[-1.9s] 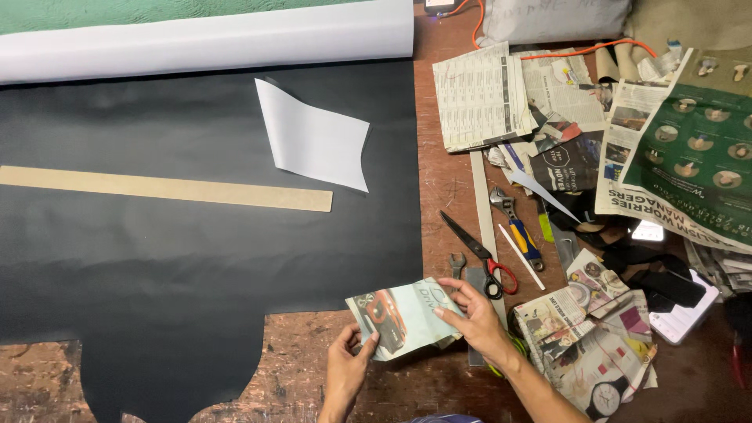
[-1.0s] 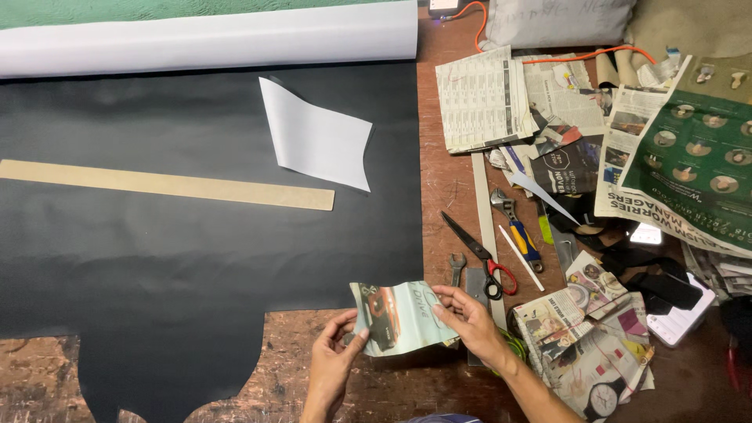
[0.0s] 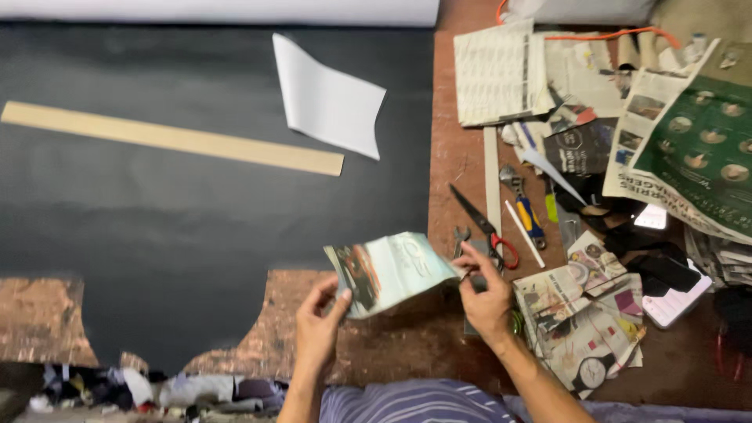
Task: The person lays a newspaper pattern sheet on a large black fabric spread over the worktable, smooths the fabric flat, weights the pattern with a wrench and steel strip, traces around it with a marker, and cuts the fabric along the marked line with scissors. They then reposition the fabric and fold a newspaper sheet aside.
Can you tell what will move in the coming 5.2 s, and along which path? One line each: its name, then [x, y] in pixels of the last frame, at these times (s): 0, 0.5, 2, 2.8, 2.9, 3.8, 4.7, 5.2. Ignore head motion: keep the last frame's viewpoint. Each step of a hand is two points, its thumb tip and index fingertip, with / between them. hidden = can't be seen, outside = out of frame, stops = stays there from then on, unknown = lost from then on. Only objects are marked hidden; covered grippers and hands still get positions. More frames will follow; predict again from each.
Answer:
long newspaper strip with red car picture and yellow back: [394, 273] [373, 289] [403, 297] [390, 287] [383, 277] [531, 53] [520, 79] [520, 79]
curved newspaper pattern with red corner and large lettering: [569, 116] [569, 116] [569, 116] [569, 116] [569, 116] hidden [534, 210] [445, 270]
left hand: [347, 295]/[343, 279] [298, 324]/[291, 309] [324, 346]/[316, 325] [300, 311]/[295, 302] [303, 307]/[300, 297] [347, 303]/[312, 277] [367, 280]/[340, 252] [433, 291]/[428, 273]
right hand: [465, 275]/[465, 245] [467, 275]/[462, 264] [492, 268]/[502, 250] [468, 278]/[464, 268] [464, 259]/[460, 252] [559, 87]/[599, 67] [550, 198]/[571, 178] [456, 283]/[459, 262]

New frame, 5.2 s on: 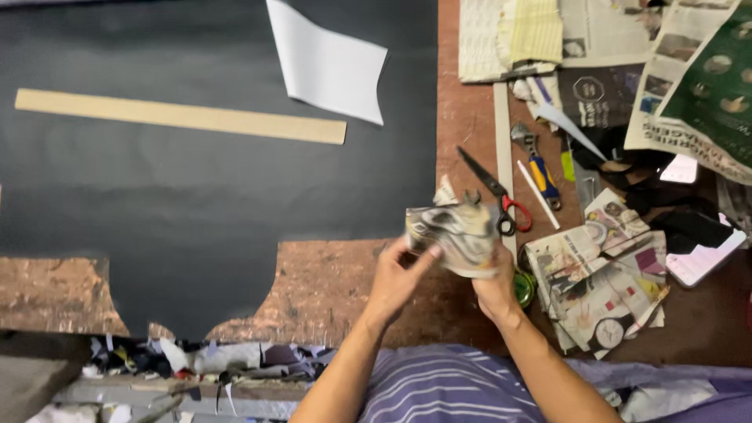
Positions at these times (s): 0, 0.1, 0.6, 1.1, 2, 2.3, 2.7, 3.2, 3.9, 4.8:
curved newspaper pattern with red corner and large lettering: [452, 233] [433, 230] [412, 236] [411, 253] [254, 290] [203, 276] [191, 270] [204, 267] stops
left hand: [440, 253]/[435, 237] [413, 254]/[407, 244] [339, 259]/[318, 236] [331, 261]/[327, 248] [183, 315]/[187, 303] [134, 293]/[150, 280] [137, 282]/[145, 269] [142, 274]/[144, 273] [146, 279]/[154, 270] [149, 263]/[152, 267]
right hand: [465, 246]/[468, 224] [470, 242]/[471, 225] [479, 243]/[489, 224] [482, 250]/[477, 242] [337, 277]/[325, 272] [278, 272]/[264, 270] [254, 270]/[249, 261] [265, 255]/[273, 256] [257, 269]/[256, 258] [258, 280]/[257, 260]

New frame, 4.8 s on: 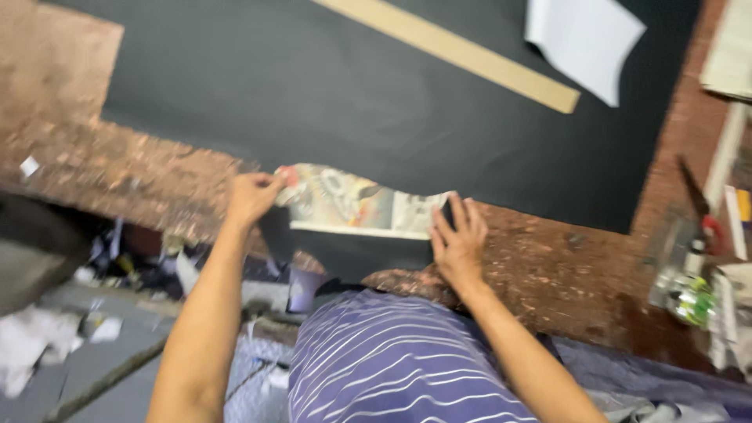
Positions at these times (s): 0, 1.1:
left hand: [286, 177]/[280, 182] [273, 201]/[282, 177]

